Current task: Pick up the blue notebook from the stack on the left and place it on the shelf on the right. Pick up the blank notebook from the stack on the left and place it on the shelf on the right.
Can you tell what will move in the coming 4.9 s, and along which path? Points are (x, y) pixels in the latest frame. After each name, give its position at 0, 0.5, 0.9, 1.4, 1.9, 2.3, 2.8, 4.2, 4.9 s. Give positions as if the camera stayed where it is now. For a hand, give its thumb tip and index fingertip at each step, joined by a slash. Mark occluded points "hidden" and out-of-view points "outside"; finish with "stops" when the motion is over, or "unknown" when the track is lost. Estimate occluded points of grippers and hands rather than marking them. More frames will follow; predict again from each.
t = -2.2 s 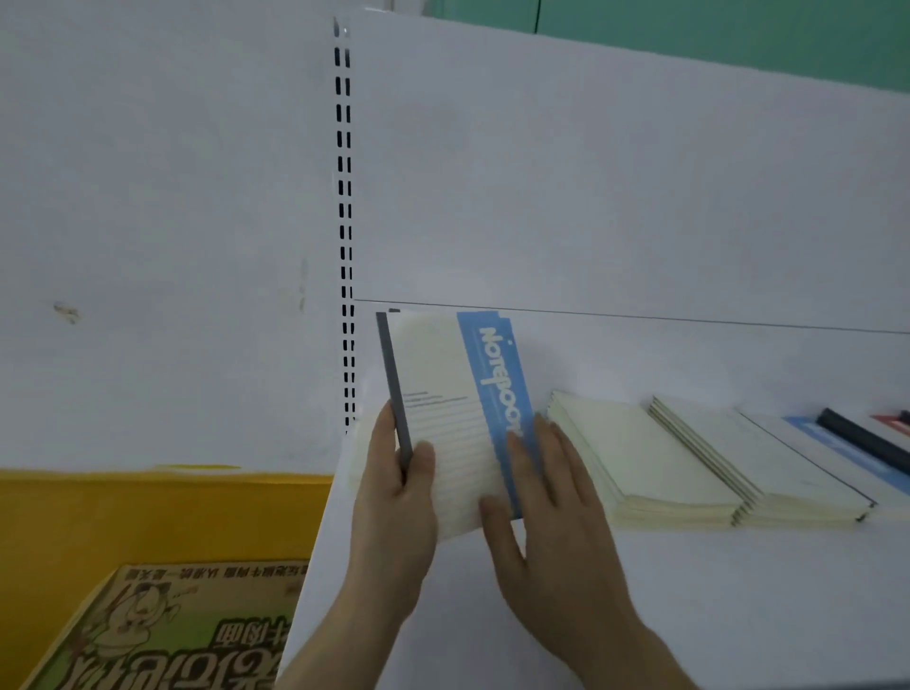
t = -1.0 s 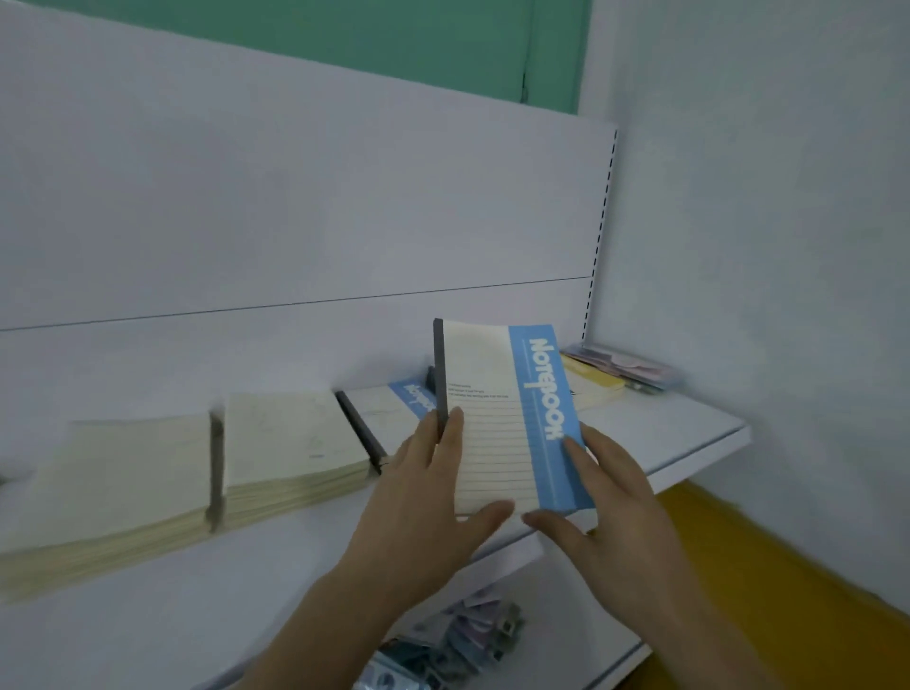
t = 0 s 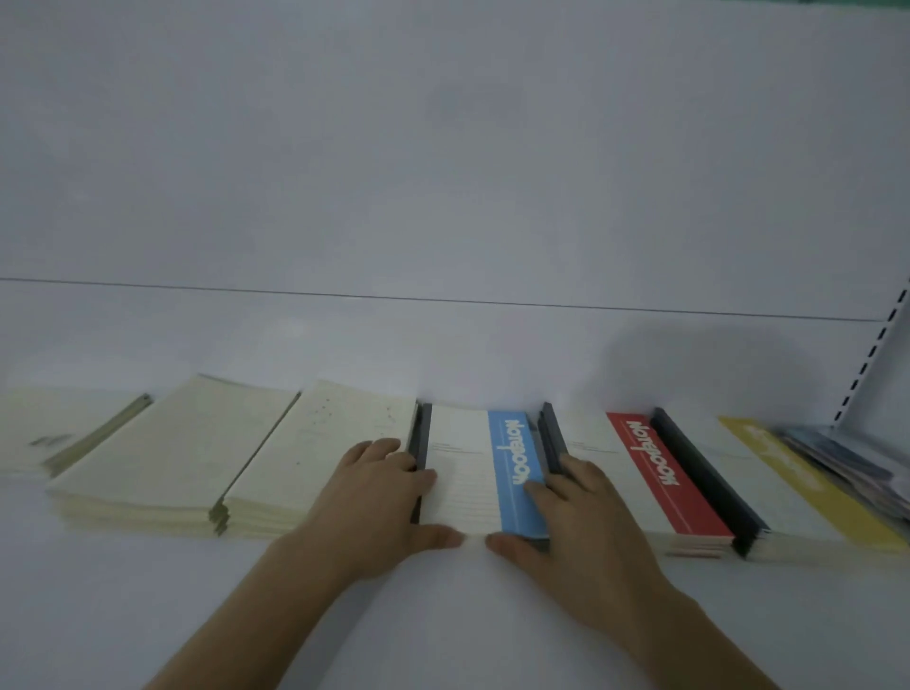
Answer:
blue and white notebook: (481, 472) (478, 468) (479, 463) (510, 451) stops
cream blank notebooks: (57, 427) (57, 427) (57, 427) (57, 427) (57, 427) (51, 426) outside outside (24, 420)
left hand: (463, 540)/(430, 478) (462, 535)/(434, 476) (430, 532)/(416, 448) (41, 570)/(61, 496) outside outside outside outside outside
right hand: (488, 530)/(523, 482) (487, 521)/(527, 495) (486, 517)/(518, 457) (59, 613)/(172, 522) outside outside/(20, 442) outside outside outside

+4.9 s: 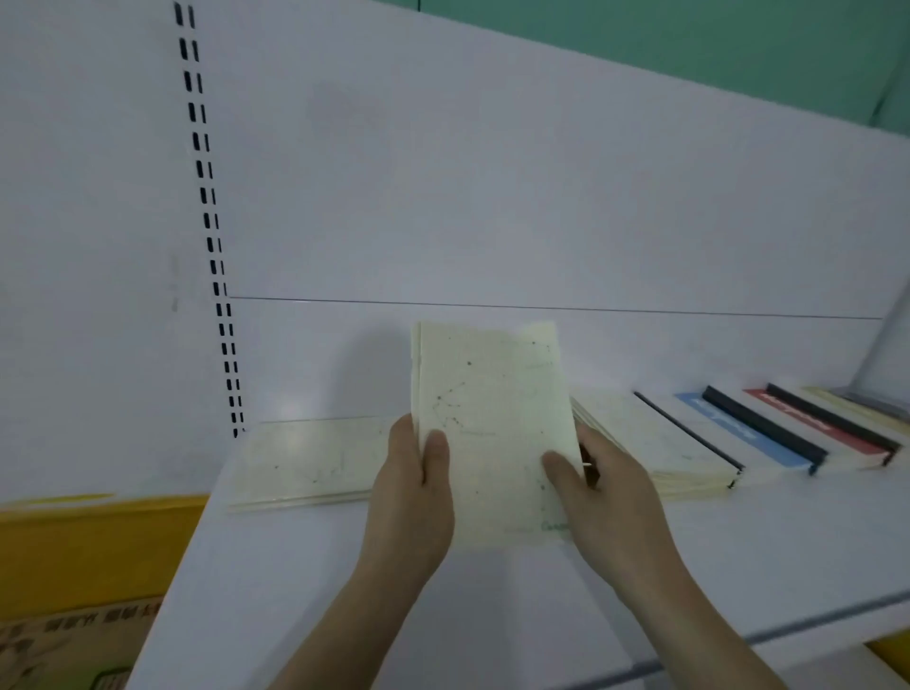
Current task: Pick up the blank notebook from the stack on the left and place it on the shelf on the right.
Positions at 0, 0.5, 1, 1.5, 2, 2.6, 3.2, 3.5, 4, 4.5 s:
cream blank notebooks: (493, 431) (550, 421) (548, 435) stops
cream constellation-print notebooks: (316, 458) (316, 458) (316, 458) (316, 458) (316, 458) (336, 455) (332, 395) (316, 399) (259, 399) (271, 404)
left hand: (432, 426)/(443, 430) (513, 412)/(504, 427) (514, 424)/(511, 437) (512, 424)/(504, 425) (381, 428)/(374, 409) (318, 492)/(308, 468) (282, 415)/(291, 403) (250, 416)/(255, 384) (187, 423)/(194, 388) (213, 423)/(219, 388)
right hand: (552, 452)/(533, 440) (593, 415)/(595, 391) (586, 437)/(585, 453) (583, 433)/(578, 444) (513, 434)/(503, 408) (404, 479)/(391, 474) (353, 472)/(343, 442) (398, 465)/(408, 410) (392, 457)/(388, 458) (319, 428)/(326, 396)

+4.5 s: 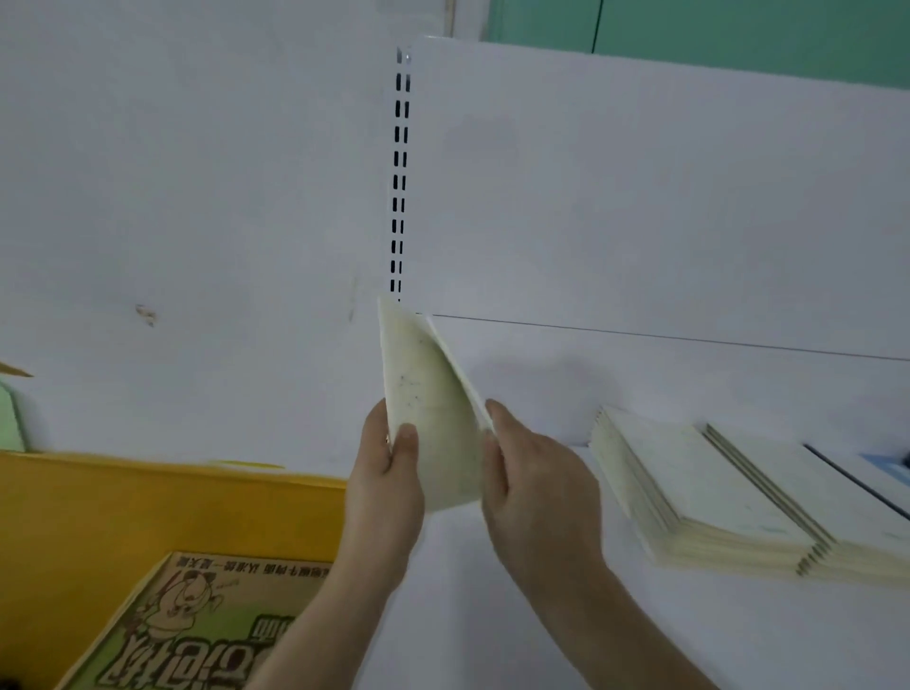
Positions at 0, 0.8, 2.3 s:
cream constellation-print notebooks: (434, 408) (743, 444) (859, 492)
left hand: (402, 420)/(405, 390) (686, 435)/(692, 431) (888, 555)/(789, 499)
right hand: (494, 436)/(494, 408) (823, 501)/(844, 447) outside/(893, 519)

